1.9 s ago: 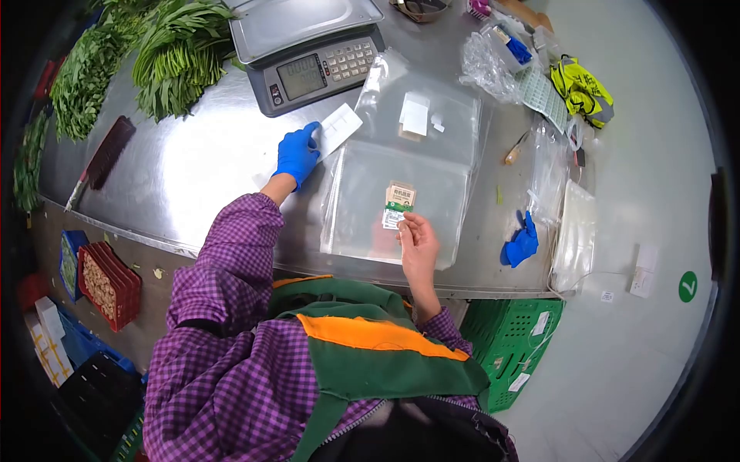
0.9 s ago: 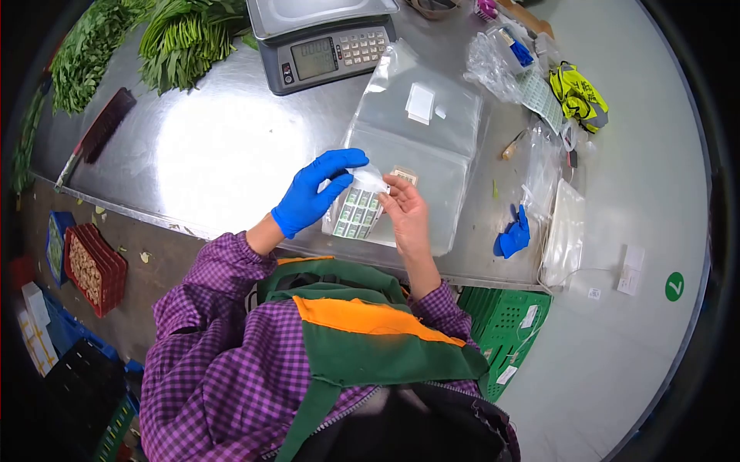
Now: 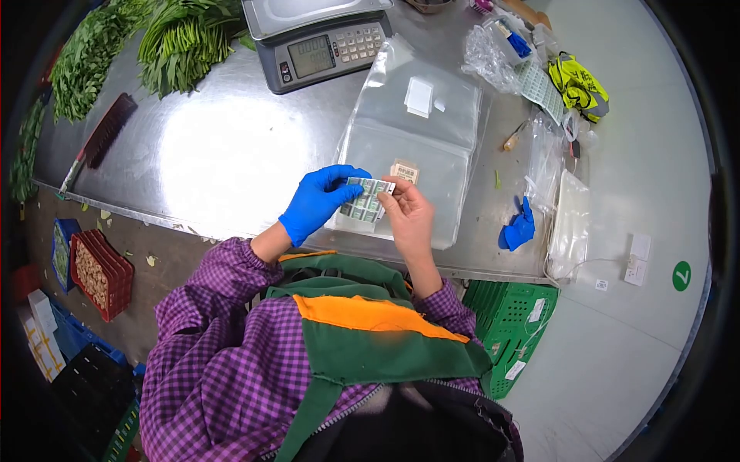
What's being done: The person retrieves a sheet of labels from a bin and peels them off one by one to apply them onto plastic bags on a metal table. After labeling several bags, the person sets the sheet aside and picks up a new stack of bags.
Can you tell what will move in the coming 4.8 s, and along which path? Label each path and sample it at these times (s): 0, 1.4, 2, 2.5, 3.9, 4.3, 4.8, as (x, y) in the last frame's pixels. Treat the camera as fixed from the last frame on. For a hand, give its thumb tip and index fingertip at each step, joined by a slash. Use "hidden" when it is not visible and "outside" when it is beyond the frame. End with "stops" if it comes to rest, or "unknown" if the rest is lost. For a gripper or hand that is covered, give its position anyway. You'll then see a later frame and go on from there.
white sheet of small green labels: (365, 200) (365, 229) (277, 171) (261, 105) stops
clear labeled plastic bag: (405, 185) (405, 185) (405, 185) (405, 185) (407, 183) (434, 95) hidden
clear labeled plastic bag: hidden hidden hidden hidden hidden (413, 183) (418, 151)
left hand: (358, 188)/(364, 177) (371, 209)/(365, 210) (274, 164)/(266, 156) (335, 182)/(334, 174) (385, 168)/(385, 167) (392, 180)/(391, 164) (392, 123)/(391, 128)
right hand: (386, 190)/(384, 182) (381, 209)/(396, 170) (440, 194)/(437, 193) (430, 193)/(427, 195) (458, 195)/(461, 192) (426, 189)/(433, 178) (470, 191)/(473, 185)

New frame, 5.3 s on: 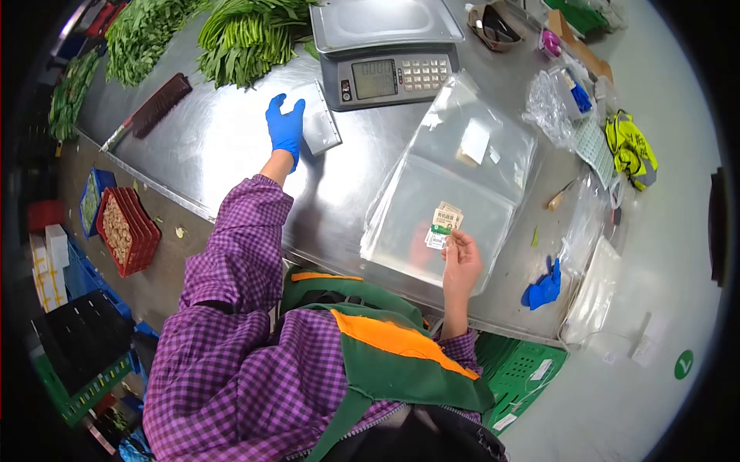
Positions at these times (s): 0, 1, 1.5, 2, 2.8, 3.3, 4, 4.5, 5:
white sheet of small green labels: (316, 118) (432, 211) (408, 227) (409, 234) (419, 259) (348, 110) (386, 208) (287, 186) (287, 186)
left hand: (300, 101)/(284, 96) (403, 252)/(408, 187) (402, 241)/(411, 219) (406, 236)/(404, 231) (415, 247)/(410, 246) (336, 179)/(328, 151) (408, 225)/(409, 210) (379, 219)/(378, 208) (419, 213)/(418, 214)
right hand: (450, 240)/(453, 232) (431, 226)/(429, 216) (420, 246)/(429, 226) (421, 246)/(424, 238) (431, 242)/(454, 213) (464, 238)/(465, 239) (475, 252)/(478, 250) (475, 253)/(475, 251) (471, 261)/(470, 254)

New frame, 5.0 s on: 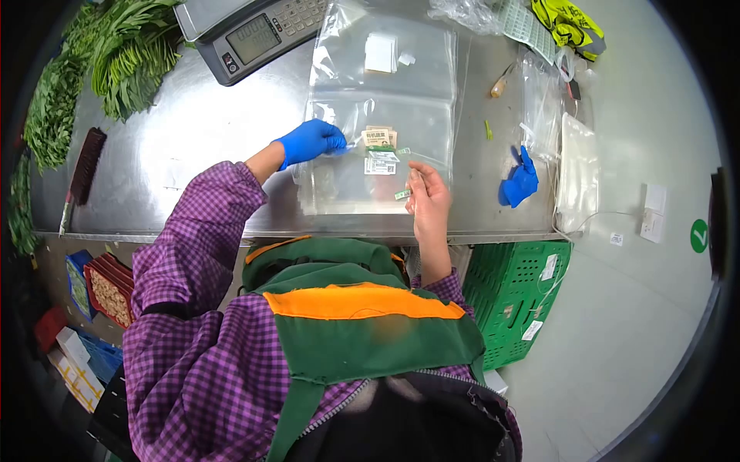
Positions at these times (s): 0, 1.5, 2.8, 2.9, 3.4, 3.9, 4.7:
white sheet of small green labels: (206, 177) (206, 177) (252, 146) (262, 153) (348, 137) (318, 170) (323, 173)
clear labeled plastic bag: (377, 152) (382, 59) hidden hidden hidden hidden hidden
left hand: (341, 145)/(343, 147) (343, 184)/(345, 175) (221, 155)/(219, 138) (242, 166)/(248, 144) (274, 176)/(270, 144) (294, 186)/(302, 148) (307, 187)/(305, 149)
right hand: (412, 173)/(409, 166) (420, 154)/(428, 141) (346, 163)/(341, 156) (343, 162)/(334, 156) (338, 171)/(335, 158) (332, 184)/(338, 177) (334, 184)/(332, 161)

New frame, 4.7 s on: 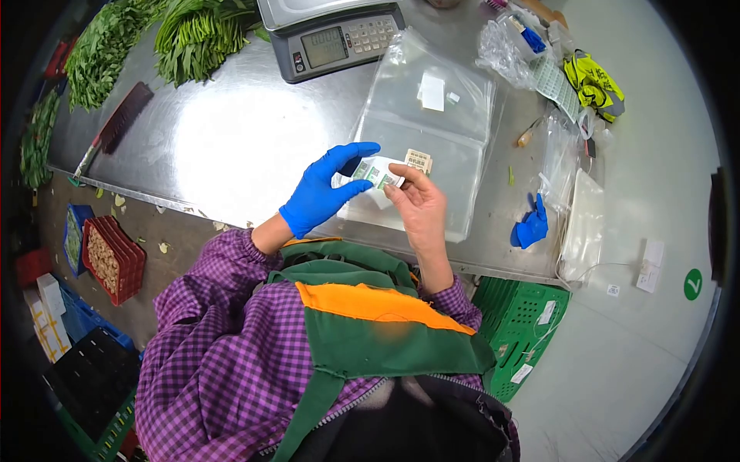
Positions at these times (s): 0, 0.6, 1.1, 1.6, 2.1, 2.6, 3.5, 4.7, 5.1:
white sheet of small green labels: (375, 178) (376, 179) (371, 199) (364, 192) (367, 200) (355, 194) (249, 129) stops
left hand: (367, 183)/(373, 149) (365, 182)/(375, 157) (364, 178)/(373, 164) (364, 175)/(367, 168) (369, 174)/(373, 170) (351, 165)/(352, 159) (384, 198)/(385, 186) (377, 199)/(379, 185) (382, 192)/(381, 187)
right hand: (389, 186)/(392, 166) (387, 190)/(391, 164) (390, 187)/(390, 175) (389, 185)/(391, 178) (404, 184)/(407, 174) (448, 174)/(458, 163) (455, 184)/(456, 185) (445, 180)/(458, 174) (469, 190)/(472, 185)

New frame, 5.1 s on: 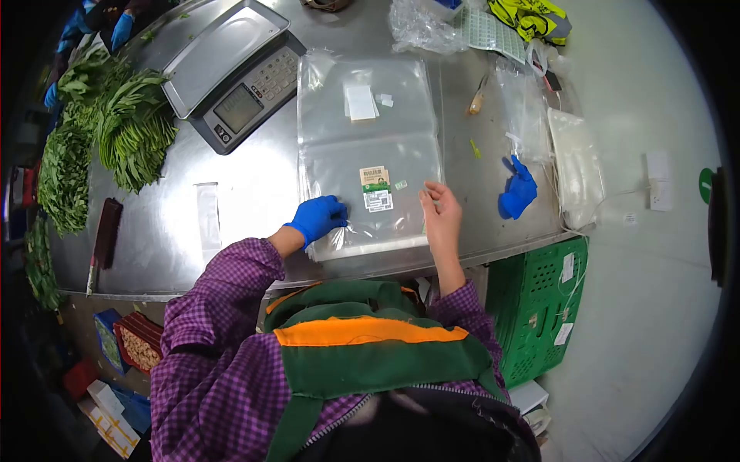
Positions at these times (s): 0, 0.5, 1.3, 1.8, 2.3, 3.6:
white sheet of small green labels: (208, 217) (208, 217) (208, 217) (208, 217) (208, 217) (280, 214)
clear labeled plastic bag: (372, 194) (372, 193) (364, 103) hidden hidden hidden
clear labeled plastic bag: hidden hidden (374, 195) (371, 135) (361, 97) (333, 113)
left hand: (344, 224)/(341, 219) (344, 211)/(345, 213) (343, 227)/(340, 219) (317, 114)/(322, 114) (314, 146)/(301, 129) (278, 211)/(272, 194)
right hand: (422, 194)/(426, 185) (425, 196)/(425, 186) (403, 187)/(408, 173) (447, 197)/(453, 187) (364, 149)/(363, 128) (352, 257)/(363, 217)

